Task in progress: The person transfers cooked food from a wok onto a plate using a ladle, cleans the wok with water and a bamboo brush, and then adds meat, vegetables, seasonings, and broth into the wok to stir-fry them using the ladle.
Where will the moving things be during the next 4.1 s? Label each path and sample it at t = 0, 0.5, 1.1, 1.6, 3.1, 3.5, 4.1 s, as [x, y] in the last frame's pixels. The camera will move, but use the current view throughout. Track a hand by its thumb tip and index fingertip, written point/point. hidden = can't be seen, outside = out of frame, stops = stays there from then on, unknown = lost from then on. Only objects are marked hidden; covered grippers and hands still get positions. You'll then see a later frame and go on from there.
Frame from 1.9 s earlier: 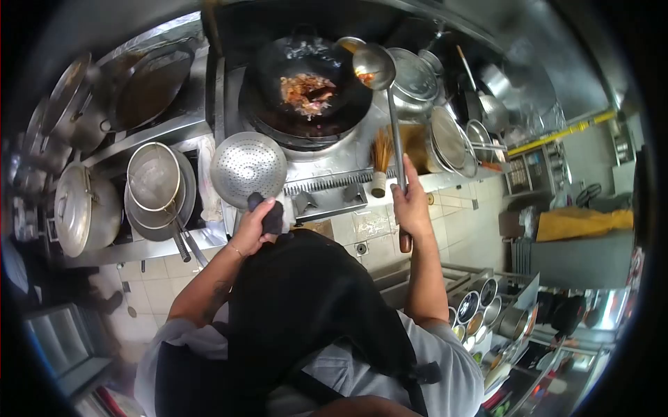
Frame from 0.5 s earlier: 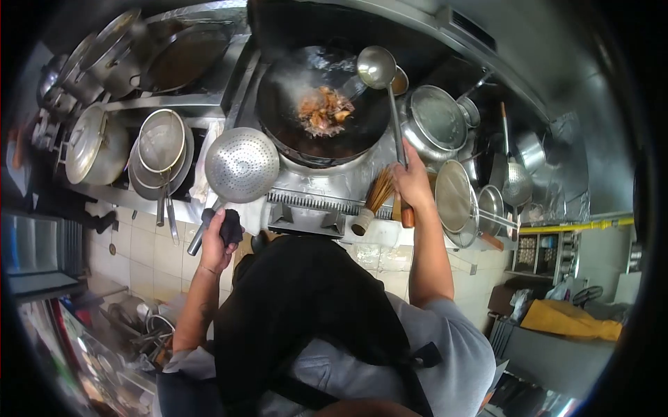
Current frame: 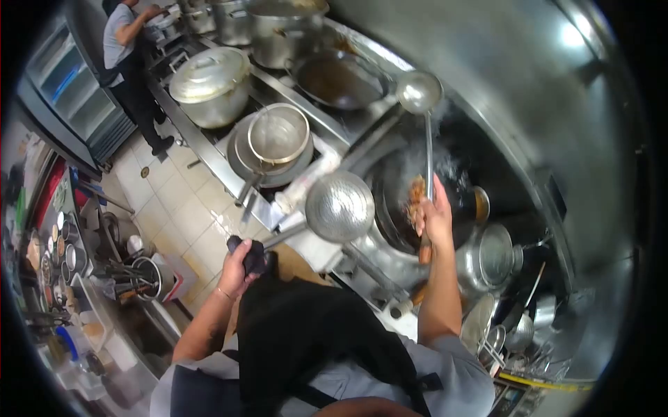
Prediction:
long steel ladle with wooden handle: [429, 141] [292, 6] outside [275, 4] [444, 153] [327, 13] [278, 9]
small dark cloth: [250, 256] [164, 221] [157, 211] [169, 218] [234, 240] [193, 210] [172, 207]
left hand: [246, 235]/[257, 249] [157, 206]/[170, 210] [150, 198]/[163, 201] [160, 201]/[174, 207] [231, 222]/[245, 236] [190, 193]/[203, 203] [166, 193]/[181, 199]
right hand: [422, 196]/[432, 172] [293, 21]/[292, 18] outside outside [446, 190]/[447, 170] [326, 33]/[341, 23] [285, 8]/[283, 9]

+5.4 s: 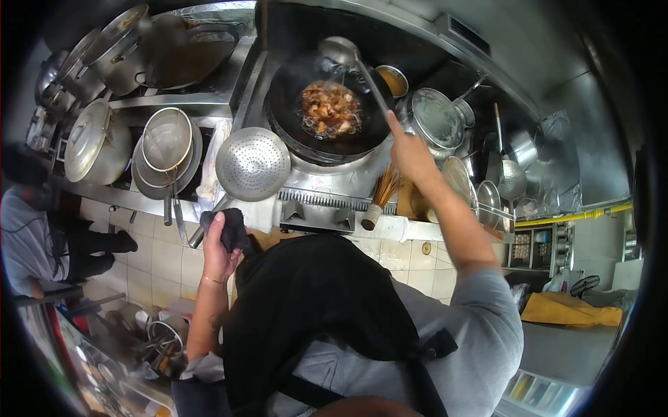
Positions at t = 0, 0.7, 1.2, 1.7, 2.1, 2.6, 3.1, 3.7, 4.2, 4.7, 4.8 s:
long steel ladle with wooden handle: [369, 81] [160, 5] [120, 33] [105, 35] [157, 35] [352, 104] [362, 124] [350, 133] stops
small dark cloth: [231, 228] [144, 252] [119, 275] [119, 275] [131, 246] [233, 241] [256, 226] [257, 202] stops
left hand: [216, 210]/[237, 215] [132, 240]/[149, 240] [108, 269]/[120, 263] [107, 268]/[120, 262] [120, 234]/[136, 234] [220, 222]/[240, 229] [258, 212]/[260, 218] [267, 203]/[259, 192] [267, 202]/[258, 192] stops
right hand: [397, 145]/[394, 112] [152, 28]/[157, 11] [110, 47]/[110, 48] [89, 32]/[92, 30] [145, 27]/[151, 29] [374, 135]/[365, 115] [370, 174]/[372, 147] [423, 116]/[435, 108] [424, 87]/[425, 87] [359, 163]/[373, 145] [352, 173]/[365, 150]

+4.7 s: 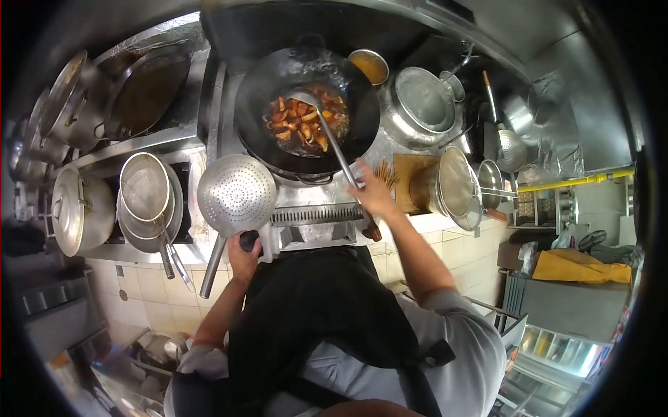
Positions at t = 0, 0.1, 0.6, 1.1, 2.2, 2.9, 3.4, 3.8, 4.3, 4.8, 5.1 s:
long steel ladle with wooden handle: [332, 141] [331, 144] [327, 149] [326, 140] [349, 140] [394, 272] [417, 413] [435, 399] [436, 360] [417, 375] outside
small dark cloth: [248, 240] [249, 240] [248, 245] [249, 243] [269, 270] hidden hidden hidden hidden hidden hidden
seasoning shaker bottle with dark cap: hidden hidden hidden hidden hidden [409, 403] [411, 397] [413, 405] [368, 211] [433, 301] [435, 396]
left hand: [259, 238]/[246, 230] [259, 238]/[245, 230] [255, 247]/[240, 230] [256, 247]/[244, 234] [267, 252]/[269, 226] [339, 335]/[347, 333] [404, 394]/[420, 386] [407, 404]/[423, 394] [366, 179]/[372, 186] [444, 302]/[448, 284] [427, 402]/[439, 392]
right hand: [349, 181]/[361, 156] [343, 192]/[353, 164] [339, 198]/[346, 173] [343, 189]/[344, 162] [358, 202]/[369, 174] [362, 338]/[381, 320] outside outside [394, 386]/[410, 374] [372, 403]/[366, 407] outside

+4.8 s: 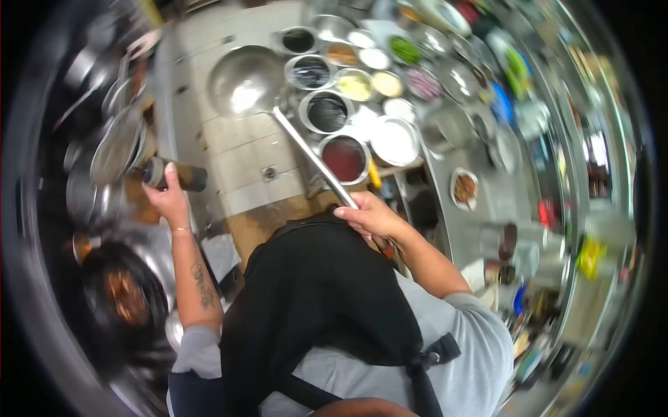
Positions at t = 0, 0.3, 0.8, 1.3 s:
long steel ladle with wooden handle: [297, 139] [423, 154] [470, 223] [457, 234]
seasoning shaker bottle with dark cap: [175, 175] [351, 86] [393, 99] [390, 104]
left hand: [171, 161]/[158, 162] [367, 93]/[349, 77] [402, 106]/[396, 83] [419, 97]/[415, 98]
right hand: [342, 207]/[352, 212] [421, 230]/[427, 235] [441, 265]/[442, 271] [416, 269]/[415, 276]

